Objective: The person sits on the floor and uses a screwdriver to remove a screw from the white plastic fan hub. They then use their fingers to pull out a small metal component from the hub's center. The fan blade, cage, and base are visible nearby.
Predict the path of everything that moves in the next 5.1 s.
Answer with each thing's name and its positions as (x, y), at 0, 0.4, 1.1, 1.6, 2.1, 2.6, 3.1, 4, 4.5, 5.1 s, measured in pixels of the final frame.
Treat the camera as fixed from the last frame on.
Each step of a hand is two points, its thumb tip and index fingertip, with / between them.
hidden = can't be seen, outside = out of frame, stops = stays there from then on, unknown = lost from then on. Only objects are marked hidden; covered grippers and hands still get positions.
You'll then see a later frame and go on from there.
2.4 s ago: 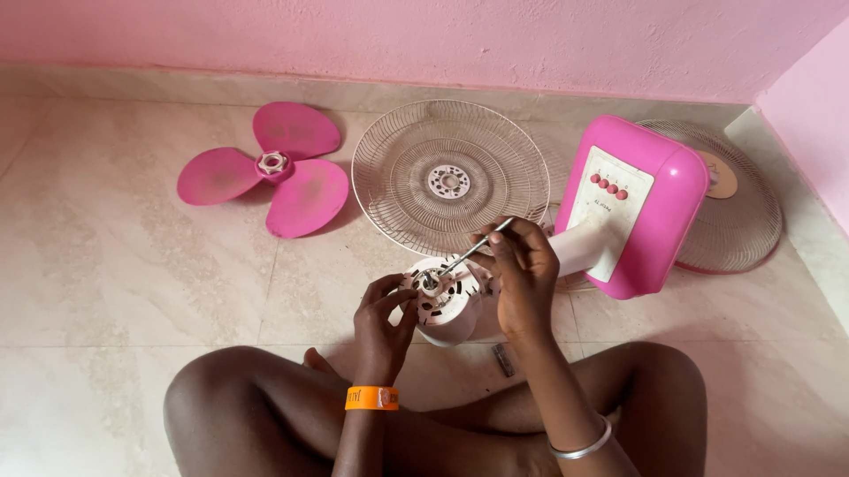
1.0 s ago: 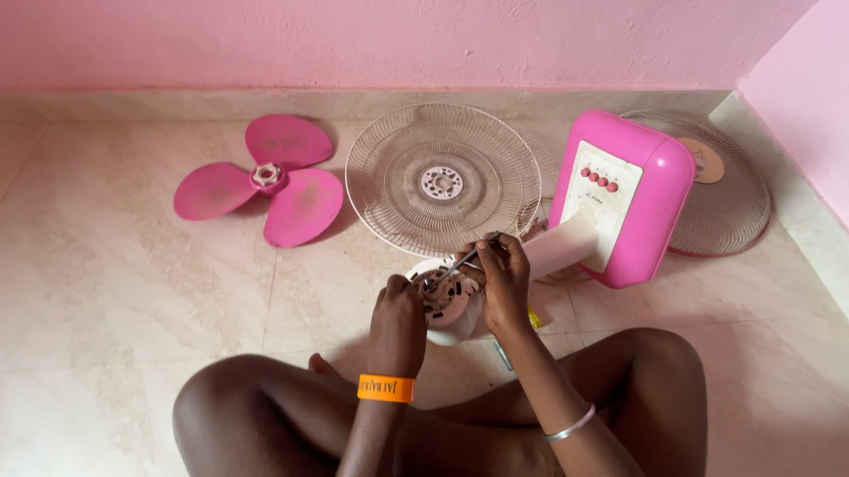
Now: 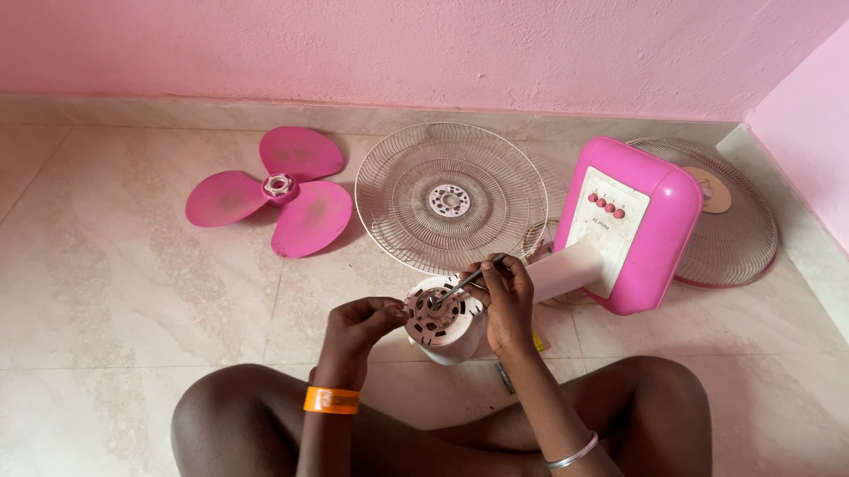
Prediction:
left hand: (395, 309)/(401, 307) (378, 309)/(386, 311) (360, 276)/(359, 274) (353, 301)/(356, 302) (351, 308)/(354, 308) (418, 299)/(425, 285) (426, 300)/(427, 293) stops

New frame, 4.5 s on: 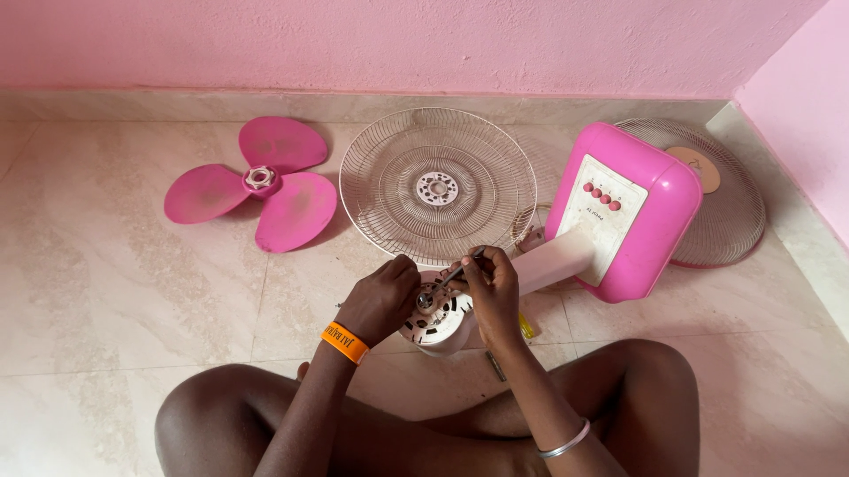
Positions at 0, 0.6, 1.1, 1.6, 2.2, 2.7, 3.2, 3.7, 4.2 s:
metal screwdriver: (456, 272) (458, 271) (455, 273) (453, 275) (452, 273) (477, 286) (472, 281) (455, 269) (437, 275)
left hand: (422, 291)/(413, 285) (419, 293)/(415, 286) (419, 292)/(412, 286) (421, 295)/(411, 289) (422, 343)/(414, 268) (434, 351)/(427, 280) (432, 338)/(402, 292) (429, 327)/(409, 297) (428, 328)/(407, 297)
right hand: (465, 258)/(466, 254) (468, 258)/(469, 254) (465, 256)/(466, 255) (467, 259)/(467, 256) (471, 258)/(467, 245) (475, 265)/(473, 253) (473, 268)/(479, 239) (461, 262)/(471, 234) (443, 272)/(444, 247)

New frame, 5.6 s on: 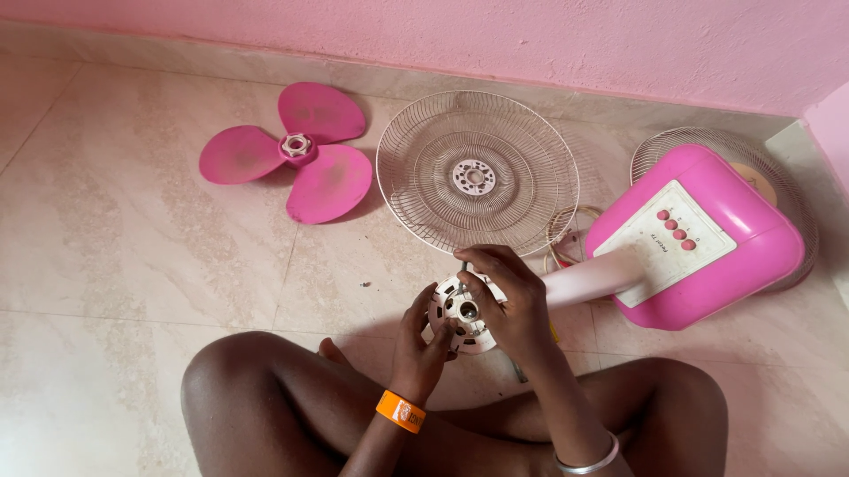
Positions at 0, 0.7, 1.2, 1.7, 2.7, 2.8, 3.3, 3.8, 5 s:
left hand: (453, 322)/(433, 286) (452, 321)/(432, 283) (452, 321)/(435, 279) (453, 322)/(454, 288) (458, 319)/(453, 285) (458, 318)/(453, 285) stops

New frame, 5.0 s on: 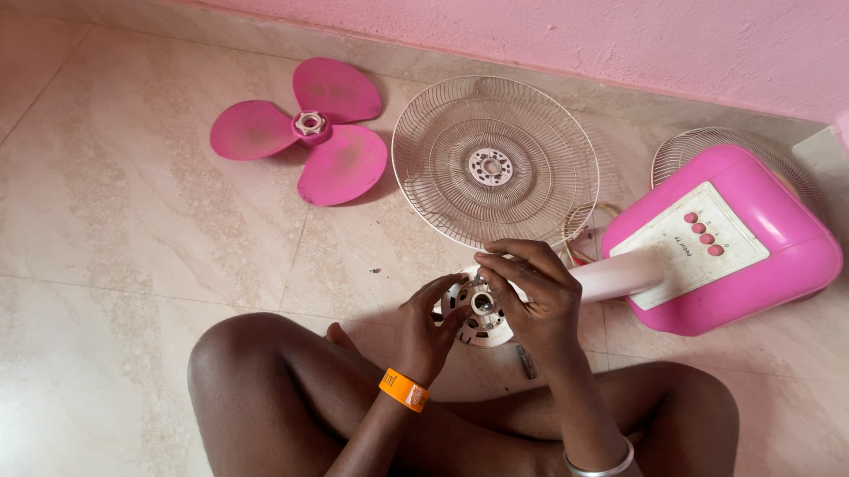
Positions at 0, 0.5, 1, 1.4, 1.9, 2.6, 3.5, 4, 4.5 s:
metal screwdriver: (479, 273) (481, 271) (480, 269) (482, 271) (483, 267) (490, 256) (502, 287) stops
right hand: (483, 271)/(480, 255) (482, 265)/(483, 248) (489, 264)/(481, 245) (484, 262)/(490, 248) (489, 260)/(491, 239) (486, 259)/(500, 230) (517, 297)/(508, 288) stops

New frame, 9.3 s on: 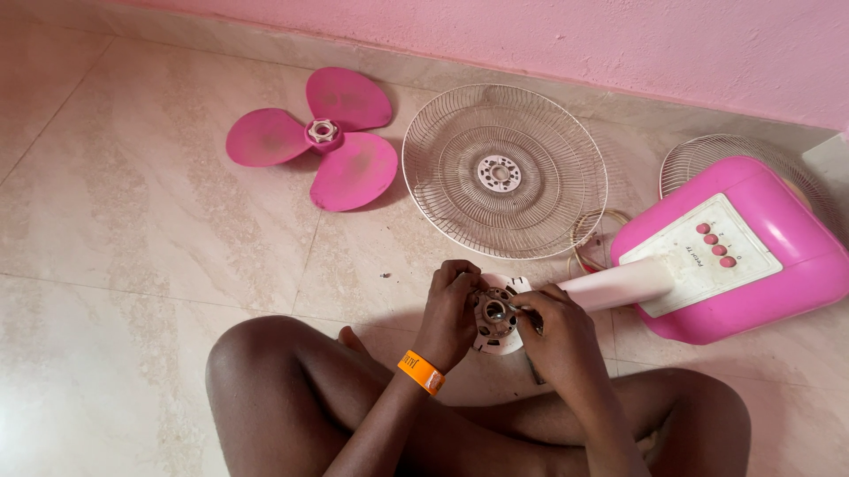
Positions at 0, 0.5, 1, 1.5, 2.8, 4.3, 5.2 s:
left hand: (477, 300)/(482, 284) (479, 304)/(484, 285) (475, 301)/(488, 290) (478, 299)/(488, 280) (478, 300)/(487, 284) (400, 259)/(397, 258) (378, 254)/(375, 256)

